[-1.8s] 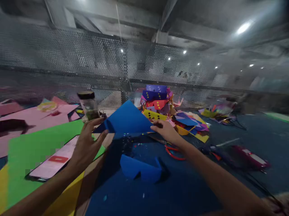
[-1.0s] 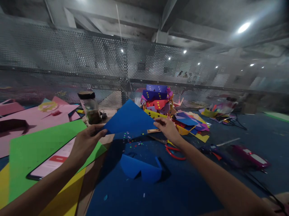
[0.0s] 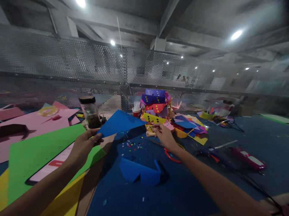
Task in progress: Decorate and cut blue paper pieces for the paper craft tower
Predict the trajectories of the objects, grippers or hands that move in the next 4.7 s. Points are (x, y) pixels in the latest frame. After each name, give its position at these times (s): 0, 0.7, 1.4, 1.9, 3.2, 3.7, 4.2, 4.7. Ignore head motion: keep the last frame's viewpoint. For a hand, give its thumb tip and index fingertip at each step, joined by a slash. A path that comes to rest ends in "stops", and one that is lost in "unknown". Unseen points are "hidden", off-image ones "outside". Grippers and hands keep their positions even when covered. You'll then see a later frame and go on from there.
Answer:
blue paper triangle: (120, 122) (121, 125) (122, 126) (123, 130) stops
left hand: (105, 132)/(102, 131) (108, 135)/(105, 128) (109, 134)/(107, 127) (109, 136)/(107, 130) (127, 162)/(129, 161) (128, 161)/(128, 161) stops
right hand: (155, 128)/(152, 127) (154, 130)/(152, 130) (153, 130)/(151, 131) (152, 132)/(149, 132) (149, 135)/(146, 136) (147, 139)/(144, 139) (145, 141)/(143, 142) (146, 141)/(143, 142)

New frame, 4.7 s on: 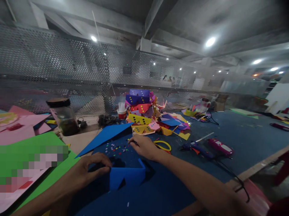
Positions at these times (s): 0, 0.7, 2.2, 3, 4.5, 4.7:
notched blue paper cutout: (125, 176) (125, 178) (126, 178) (117, 175) (107, 162) (107, 162)
blue hot glue gun: (198, 148) (198, 148) (193, 134) (133, 124) (135, 153) (135, 153)
left hand: (110, 168)/(110, 170) (111, 169)/(108, 174) (111, 169)/(108, 174) (100, 167)/(99, 172) (94, 160)/(95, 163) (93, 159)/(95, 161)
right hand: (131, 144)/(128, 144) (147, 130)/(145, 130) (191, 134)/(193, 141) (133, 134)/(136, 137) (130, 162)/(136, 163) (130, 161)/(136, 162)

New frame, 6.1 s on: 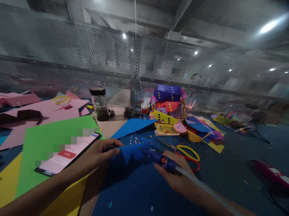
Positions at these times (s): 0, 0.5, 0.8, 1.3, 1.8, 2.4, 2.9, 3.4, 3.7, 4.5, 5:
notched blue paper cutout: (131, 153) (131, 153) (131, 153) (131, 153) (131, 153) (131, 153) (131, 153) (132, 156) (132, 169) (132, 172) (132, 171)
blue hot glue gun: (159, 158) (159, 159) (159, 159) (159, 159) (159, 159) (159, 159) (159, 159) (162, 151) (165, 142) (150, 140) (148, 140)
left hand: (123, 149)/(123, 150) (122, 149)/(123, 150) (122, 149)/(123, 151) (123, 149)/(123, 151) (122, 150)/(123, 151) (122, 149)/(123, 150) (123, 149)/(123, 150) (123, 152)/(123, 153) (123, 162)/(125, 163) (124, 165)/(125, 166) (123, 164)/(125, 165)
right hand: (156, 164)/(165, 169) (156, 165)/(165, 170) (156, 165)/(165, 170) (157, 165)/(165, 170) (157, 165)/(164, 169) (158, 165)/(167, 170) (158, 165)/(166, 170) (156, 160)/(162, 168) (159, 148)/(162, 160) (148, 146)/(152, 149) (146, 146)/(149, 149)

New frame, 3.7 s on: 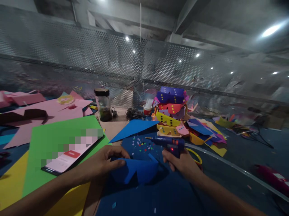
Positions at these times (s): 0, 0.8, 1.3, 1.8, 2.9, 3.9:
notched blue paper cutout: (136, 170) (136, 173) (136, 172) (136, 172) (132, 154) (132, 155)
blue hot glue gun: (168, 143) (153, 141) (151, 142) (151, 141) hidden (163, 158)
left hand: (127, 163)/(129, 164) (128, 166)/(129, 167) (127, 165)/(129, 166) (128, 164)/(129, 165) (123, 148)/(123, 150) (123, 150)/(124, 151)
right hand: (162, 150)/(165, 162) (150, 148)/(154, 151) stops

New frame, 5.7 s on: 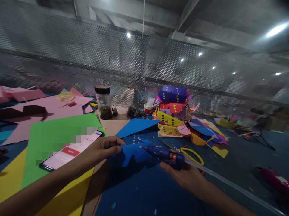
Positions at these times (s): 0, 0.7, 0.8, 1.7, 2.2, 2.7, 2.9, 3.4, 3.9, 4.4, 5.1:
notched blue paper cutout: (132, 153) (131, 151) (131, 151) (132, 151) (131, 151) (131, 151) (131, 151) (131, 151) (130, 148) (125, 136) (122, 134)
blue hot glue gun: (166, 155) (164, 158) (164, 158) (164, 158) (164, 159) (164, 159) (164, 159) (164, 159) (166, 151) (164, 152) (153, 142)
left hand: (123, 148)/(124, 149) (123, 146)/(123, 147) (123, 146)/(123, 147) (123, 146)/(122, 147) (123, 146)/(123, 147) (123, 146)/(123, 147) (123, 146)/(123, 147) (123, 146)/(123, 147) (122, 144)/(122, 145) (118, 136)/(117, 136) (115, 133)/(115, 133)
right hand: (161, 163)/(164, 166) (160, 166)/(168, 169) (160, 166)/(167, 169) (161, 165)/(169, 170) (161, 165)/(169, 170) (161, 165)/(169, 171) (161, 165)/(169, 171) (162, 165)/(169, 170) (159, 161)/(165, 167) (157, 162)/(163, 168) (152, 150)/(157, 157)

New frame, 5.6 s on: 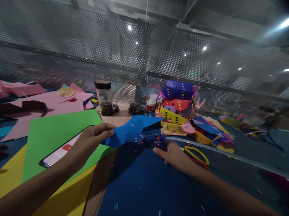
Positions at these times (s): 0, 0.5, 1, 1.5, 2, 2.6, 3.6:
right hand: (154, 148)/(159, 153) (154, 148)/(157, 151) (156, 149)/(163, 157) (153, 148)/(157, 151) (154, 147)/(158, 152) (155, 142)/(159, 147) (154, 143)/(159, 148)

